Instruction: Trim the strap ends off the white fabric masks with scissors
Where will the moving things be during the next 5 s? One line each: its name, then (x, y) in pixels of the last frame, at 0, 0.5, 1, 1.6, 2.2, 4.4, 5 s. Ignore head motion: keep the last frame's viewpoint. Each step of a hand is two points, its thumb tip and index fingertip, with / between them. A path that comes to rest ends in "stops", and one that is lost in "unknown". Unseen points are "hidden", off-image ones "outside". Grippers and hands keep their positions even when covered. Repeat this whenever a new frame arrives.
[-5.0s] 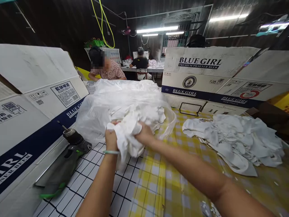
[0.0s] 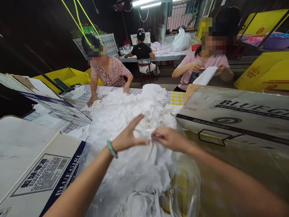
right hand: (153, 139)/(149, 138) (191, 176)/(186, 162) outside outside outside outside outside

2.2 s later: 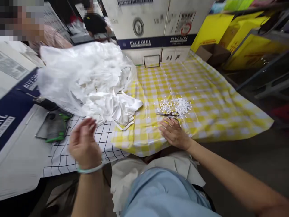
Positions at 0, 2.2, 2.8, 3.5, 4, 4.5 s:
white fabric mask with straps: (131, 104) (127, 105) (133, 116) (133, 110) (129, 67) (123, 90)
left hand: (87, 128)/(88, 120) (106, 116)/(108, 111) (119, 110)/(121, 111) (116, 106)/(115, 106) (133, 79)/(123, 63) (83, 98)/(87, 96)
right hand: (163, 134)/(158, 129) (124, 94)/(126, 95) (135, 127)/(136, 129) (138, 84)/(140, 90) outside/(114, 25) (141, 23)/(140, 35)

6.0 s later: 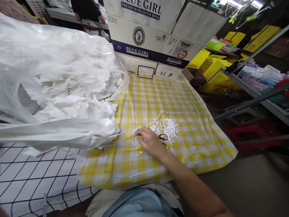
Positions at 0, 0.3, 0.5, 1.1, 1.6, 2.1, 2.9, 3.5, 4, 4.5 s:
metal scissors: (162, 139) (159, 138) (158, 139) (158, 132) (158, 131) (159, 136) (158, 136) (164, 137) (176, 133) (137, 122)
white fabric mask with straps: (87, 135) (79, 141) (104, 148) (117, 148) (117, 144) (119, 144) (121, 143) (126, 143) (126, 140) (102, 153)
right hand: (137, 138)/(134, 137) (166, 141)/(161, 141) (166, 141)/(163, 141) (153, 139)/(148, 137) (151, 141)/(154, 137) (152, 148)/(162, 146) (150, 149)/(161, 146) (158, 146)/(166, 150) (163, 142)/(166, 137) (136, 126)/(137, 123)

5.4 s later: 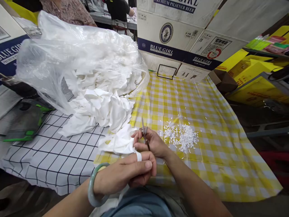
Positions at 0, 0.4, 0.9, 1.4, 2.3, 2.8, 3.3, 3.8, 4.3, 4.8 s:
metal scissors: (144, 134) (142, 138) (158, 116) (148, 132) (158, 136) (160, 147) (161, 147) (163, 147) (178, 155) (162, 147)
white fabric mask with straps: (120, 143) (118, 146) (143, 135) (139, 140) (143, 148) (151, 150) (151, 149) (151, 146) (154, 138) (134, 148)
left hand: (155, 161)/(155, 177) (151, 169)/(152, 187) (139, 154)/(143, 148) (128, 132)/(130, 143) (141, 130)/(146, 140) (154, 137)/(156, 149) (156, 139)/(156, 151) (159, 139)/(161, 149) (181, 145)/(179, 155) (119, 138)/(118, 135)
right hand: (136, 144)/(142, 137) (134, 156)/(136, 144) (150, 129)/(152, 122) (139, 141)/(146, 136) (147, 144)/(155, 140) (155, 159)/(168, 155) (155, 158)/(170, 156) (156, 157)/(172, 157) (172, 160)/(185, 168) (154, 152)/(158, 138)

